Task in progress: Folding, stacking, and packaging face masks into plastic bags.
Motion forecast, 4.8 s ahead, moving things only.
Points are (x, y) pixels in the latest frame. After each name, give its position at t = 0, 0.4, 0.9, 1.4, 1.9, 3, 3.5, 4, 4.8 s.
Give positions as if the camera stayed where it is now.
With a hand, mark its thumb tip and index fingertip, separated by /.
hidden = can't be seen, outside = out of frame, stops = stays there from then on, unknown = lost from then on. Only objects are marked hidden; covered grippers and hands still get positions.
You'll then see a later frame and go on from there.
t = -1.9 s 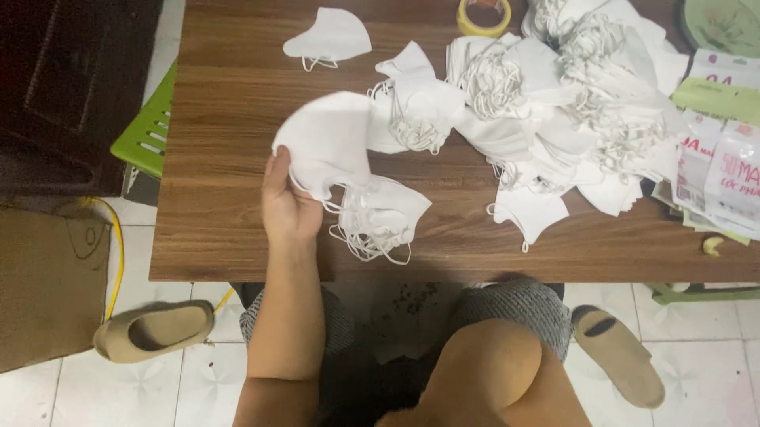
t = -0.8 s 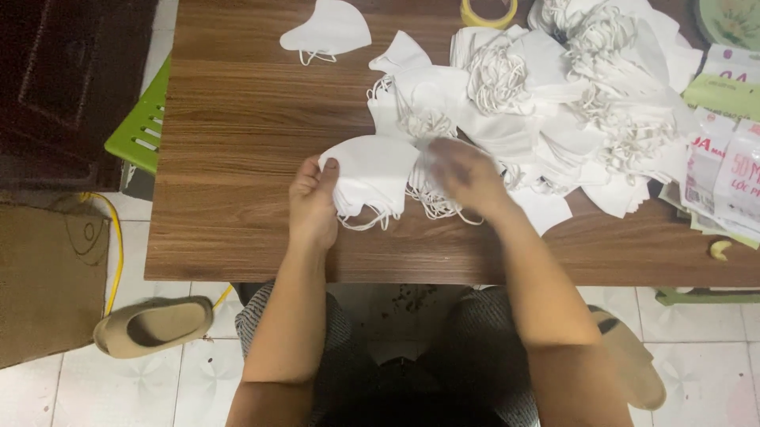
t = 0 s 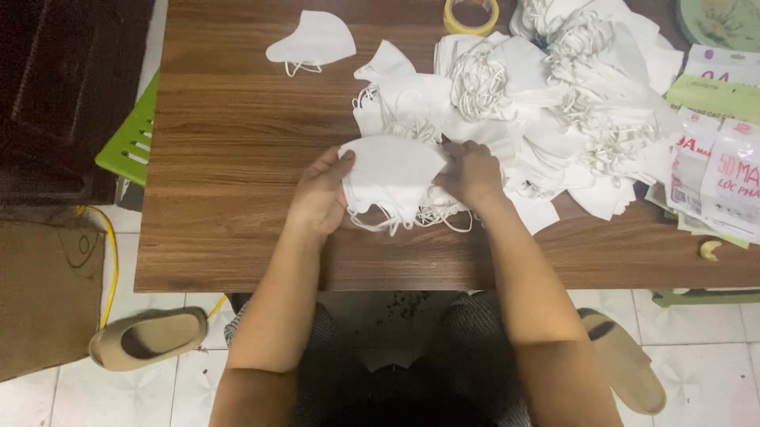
stack of white face masks: (387, 176) (380, 179) (386, 201) (356, 169) (368, 174) (369, 181) (366, 178) (378, 205) (383, 210)
white face mask: hidden (450, 168) (409, 199) hidden hidden hidden hidden hidden hidden
white face mask: hidden hidden hidden hidden hidden (437, 173) (457, 179) (417, 209) (410, 213)
left hand: (347, 155)/(354, 148) (358, 165)/(352, 142) (383, 177)/(384, 172) (332, 149)/(333, 150) (337, 150)/(343, 154) (344, 157)/(348, 160) (344, 156)/(351, 161) (383, 182)/(387, 184) (385, 186)/(392, 192)
right hand: (438, 178)/(448, 148) (453, 168)/(462, 151) (409, 197)/(414, 180) (432, 169)/(445, 137) (430, 177)/(448, 144) (429, 179)/(437, 160) (440, 179)/(453, 157) (413, 195)/(412, 184) (406, 192)/(409, 187)

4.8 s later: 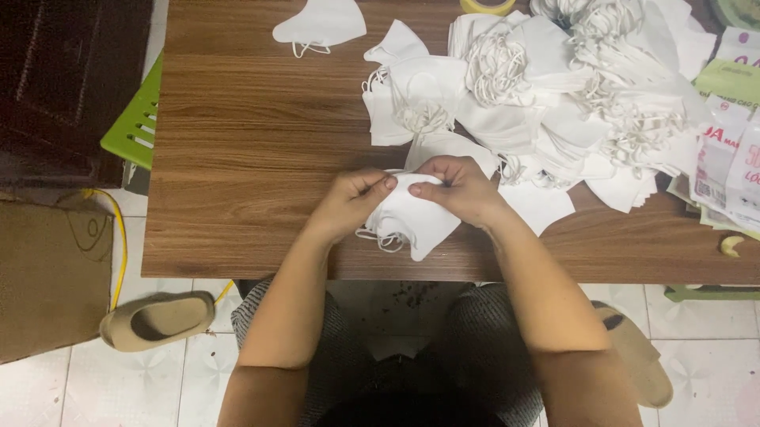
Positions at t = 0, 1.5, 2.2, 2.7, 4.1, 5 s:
stack of white face masks: (389, 211) (380, 192) (397, 209) (387, 192) (378, 188) (378, 179)
white face mask: (418, 213) (439, 206) (416, 209) hidden hidden hidden
left hand: (392, 186)/(399, 192) (371, 171)/(375, 171) (391, 179)/(395, 186) (377, 172)/(376, 171) (376, 167)/(374, 166) (355, 161)/(356, 157)
right hand: (414, 191)/(417, 186) (430, 204)/(435, 185) (403, 199)/(416, 189) (444, 168)/(459, 141) (434, 164)/(440, 152) (442, 173)/(456, 138)

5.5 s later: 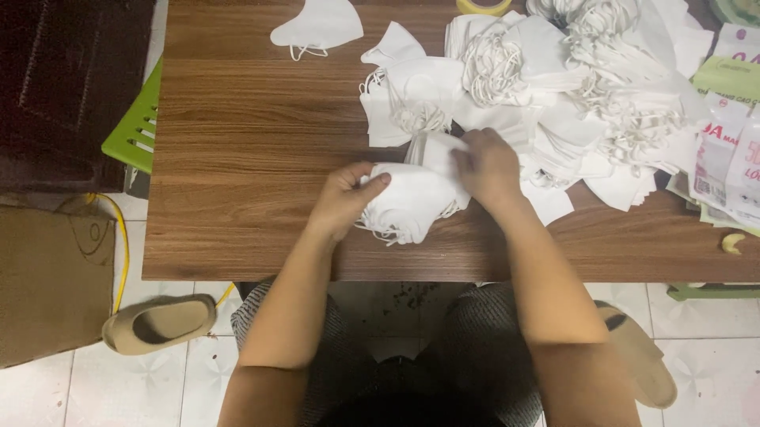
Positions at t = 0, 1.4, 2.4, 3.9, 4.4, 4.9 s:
stack of white face masks: (404, 202) (403, 199) (374, 170) (346, 149) (388, 184) (377, 167)
white face mask: hidden hidden hidden (452, 159) (407, 191) hidden
left hand: (386, 177)/(385, 176) (388, 173)/(391, 161) (356, 165)/(362, 151) (332, 151)/(334, 138) (381, 165)/(377, 162) (350, 149)/(357, 150)
right hand: (459, 151)/(464, 138) (409, 190)/(418, 155) (441, 178)/(456, 140) (481, 142)/(480, 131) (425, 171)/(422, 163) (447, 171)/(462, 130)

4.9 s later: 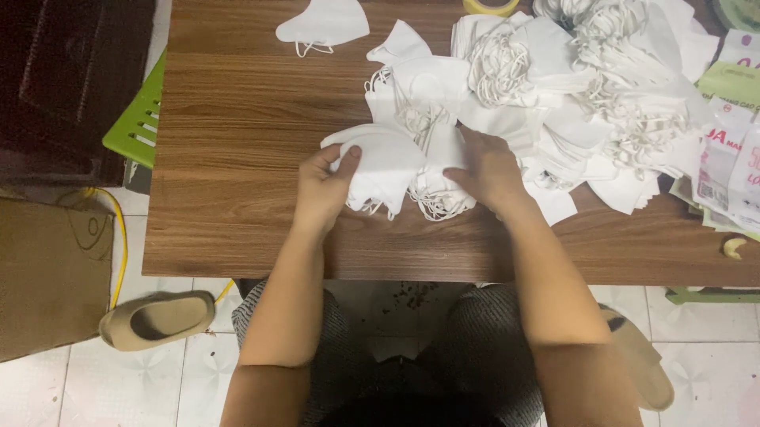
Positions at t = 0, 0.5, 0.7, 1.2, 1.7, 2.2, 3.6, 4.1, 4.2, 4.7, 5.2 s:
stack of white face masks: (380, 166) (374, 165) (372, 164) (373, 166) (397, 191) (377, 175) (384, 177) (374, 172) (367, 170) (399, 196) (374, 170)
white face mask: hidden hidden (447, 164) (429, 186) (410, 200) hidden hidden hidden hidden hidden hidden
white face mask: hidden hidden hidden hidden hidden hidden hidden (445, 171) (444, 171) (411, 200) hidden
left hand: (354, 148)/(360, 149) (350, 146)/(357, 149) (350, 146)/(358, 149) (360, 155)/(368, 156) (388, 171)/(393, 174) (362, 159)/(370, 158) (369, 163)/(374, 162) (359, 154)/(364, 153) (354, 154)/(357, 151) (389, 170)/(391, 171) (355, 152)/(361, 150)
right hand: (449, 172)/(464, 130) (445, 175)/(463, 127) (457, 165)/(465, 129) (446, 160)/(446, 153) (422, 173)/(424, 163) (437, 173)/(457, 130) (442, 172)/(455, 140) (462, 156)/(460, 146) (463, 152)/(461, 148) (423, 177)/(423, 169) (444, 177)/(457, 141)

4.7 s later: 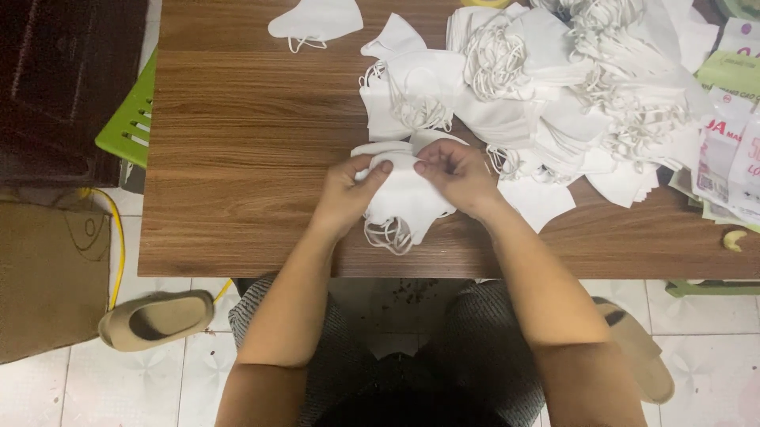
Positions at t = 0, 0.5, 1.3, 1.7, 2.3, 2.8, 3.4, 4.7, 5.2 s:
stack of white face masks: (395, 190) (370, 164) (358, 165) (375, 181) (396, 194) (384, 184) (373, 186) (359, 200) (362, 208)
white face mask: hidden (439, 163) (437, 161) (418, 190) (400, 193) hidden hidden hidden hidden
left hand: (385, 164)/(387, 164) (350, 146)/(356, 143) (345, 147)/(348, 143) (368, 158)/(372, 156) (370, 154)/(383, 162) (363, 152)/(368, 154) (338, 150)/(348, 150) (314, 132)/(355, 149) (347, 140)/(365, 157)
right hand: (420, 170)/(420, 163) (442, 170)/(455, 134) (452, 149)/(453, 140) (428, 165)/(432, 160) (415, 170)/(419, 158) (409, 185)/(416, 157) (390, 200)/(400, 137) (366, 210)/(378, 193) (372, 218)/(378, 197)

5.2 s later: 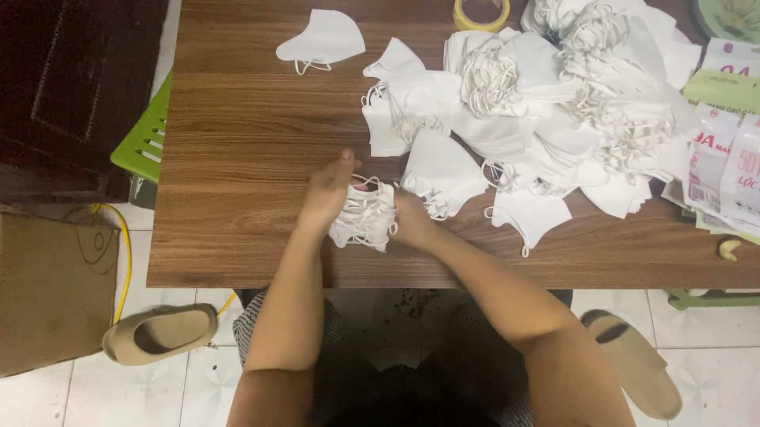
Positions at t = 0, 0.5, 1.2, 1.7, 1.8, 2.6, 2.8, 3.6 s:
stack of white face masks: (363, 215) (391, 221) (388, 189) (387, 192) (386, 189) (385, 184) stops
left hand: (350, 148)/(366, 166) (399, 252)/(394, 171) (365, 169)/(359, 151) (368, 157)/(362, 152) (359, 155)/(363, 155) (350, 154)/(368, 156) stops
right hand: (373, 225)/(379, 205) (390, 234)/(386, 217) (402, 185)/(409, 165) (400, 188)/(407, 166) (408, 184)/(409, 164) (421, 177)/(417, 163) (416, 181)/(416, 163) (415, 183)/(416, 150)

